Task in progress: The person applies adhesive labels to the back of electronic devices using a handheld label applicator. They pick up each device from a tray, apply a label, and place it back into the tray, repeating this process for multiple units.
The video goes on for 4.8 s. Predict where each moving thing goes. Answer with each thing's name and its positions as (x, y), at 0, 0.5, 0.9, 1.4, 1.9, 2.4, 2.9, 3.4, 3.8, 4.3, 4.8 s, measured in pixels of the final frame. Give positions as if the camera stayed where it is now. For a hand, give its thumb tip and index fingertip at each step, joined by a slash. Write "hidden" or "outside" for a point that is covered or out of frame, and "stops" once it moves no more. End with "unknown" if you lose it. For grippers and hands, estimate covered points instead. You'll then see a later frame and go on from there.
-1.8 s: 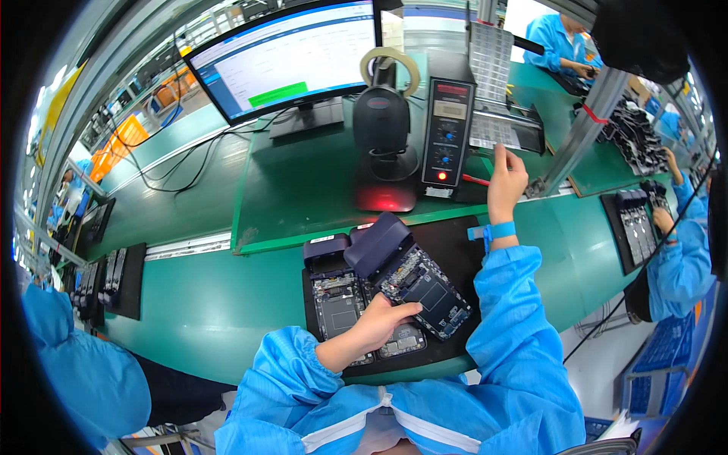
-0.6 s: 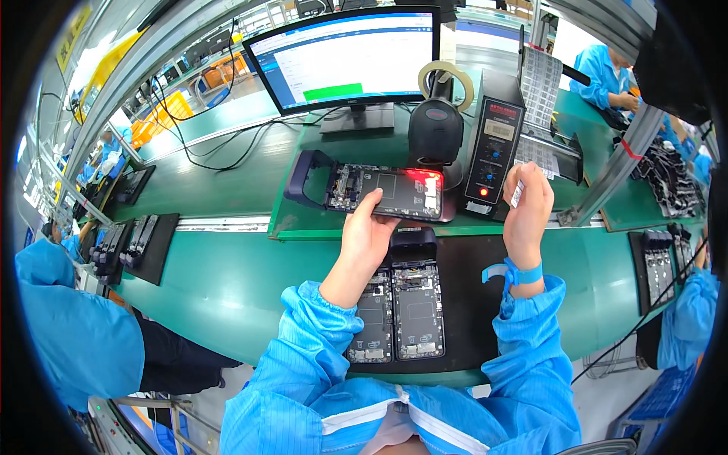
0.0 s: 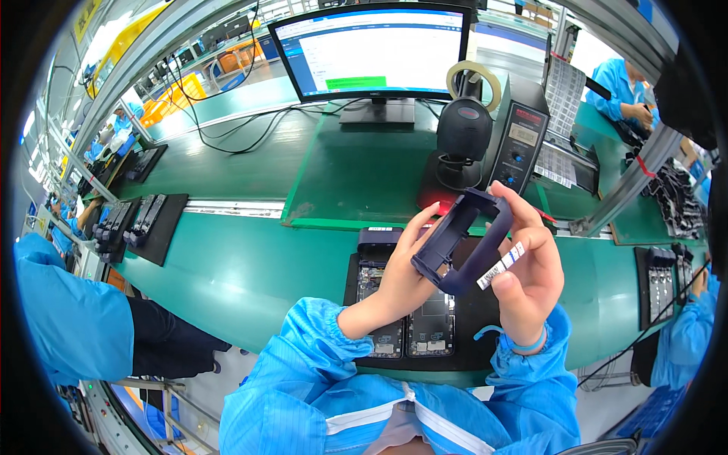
purple device with exposed circuit board: (461, 241) (460, 258) (483, 269) (486, 281) (499, 297) (432, 269) (416, 262) (486, 277) (482, 291) (515, 321) (497, 289)
white barcode label: (500, 265) (480, 278) (509, 271) (528, 273) (570, 318) (508, 266) (518, 232) (535, 305) (518, 309) (560, 318) (501, 216)
left hand: (458, 262)/(441, 207) (449, 273)/(444, 223) (458, 289)/(471, 255) (457, 304)/(473, 278) (459, 316)/(482, 289) (437, 322)/(460, 269) (443, 297)/(448, 237) (446, 281)/(450, 224) (456, 298)/(472, 251) (466, 353)/(489, 326) (341, 314)/(335, 279)
right hand: (492, 277)/(511, 243) (470, 298)/(487, 266) (516, 278)/(514, 237) (503, 294)/(512, 277) (571, 315)/(581, 314) (489, 261)/(493, 234) (533, 223)/(518, 233) (520, 315)/(540, 292) (488, 313)/(502, 329) (551, 344)/(561, 245) (510, 281)/(510, 271)

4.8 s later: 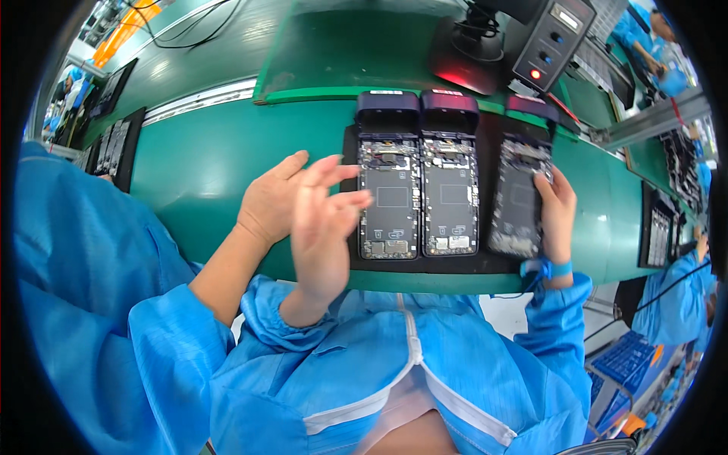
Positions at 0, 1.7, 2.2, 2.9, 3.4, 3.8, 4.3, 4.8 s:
purple device with exposed circuit board: (521, 182) (499, 186) (503, 186) (506, 188) (506, 188) (505, 189) stops
purple device with exposed circuit board: (389, 182) (389, 182) (395, 165) (402, 166) (402, 169) (392, 170) stops
white barcode label: (530, 99) (502, 100) (508, 107) (510, 112) (509, 114) (509, 114) (505, 115) (504, 120)
left hand: (346, 206)/(332, 157) (330, 185)/(343, 159) (379, 191)/(365, 151) (386, 206)/(371, 157) (385, 206)/(371, 157) (379, 198)/(356, 149) (366, 197)/(340, 145) (367, 196)/(339, 139)
right hand: (538, 174)/(535, 163) (534, 175)/(519, 172) (524, 184)/(523, 175) (525, 187)/(524, 178) (523, 188)/(524, 178) (523, 188)/(524, 179) (520, 190)/(522, 180) (518, 193)/(524, 186)

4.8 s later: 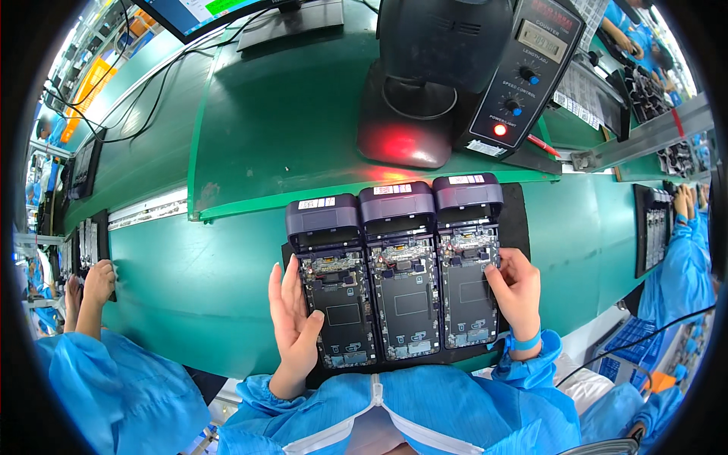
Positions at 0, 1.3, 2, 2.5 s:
purple device with exposed circuit board: (468, 267) (473, 279) (653, 301) (630, 121)
purple device with exposed circuit board: (334, 287) (343, 289) (662, 228) (619, 90)
purple device with exposed circuit board: (403, 278) (414, 284) (655, 261) (621, 104)
black tray: (407, 284) (423, 292) (644, 268) (613, 119)
white barcode label: (466, 180) (483, 188) hidden hidden
left hand: (319, 316)/(277, 263) (311, 345)/(309, 285) (632, 194)/(636, 184) (573, 256)/(588, 236)
right hand: (488, 268)/(496, 256) (513, 286)/(504, 276) (637, 325)/(647, 316) (627, 137)/(617, 147)

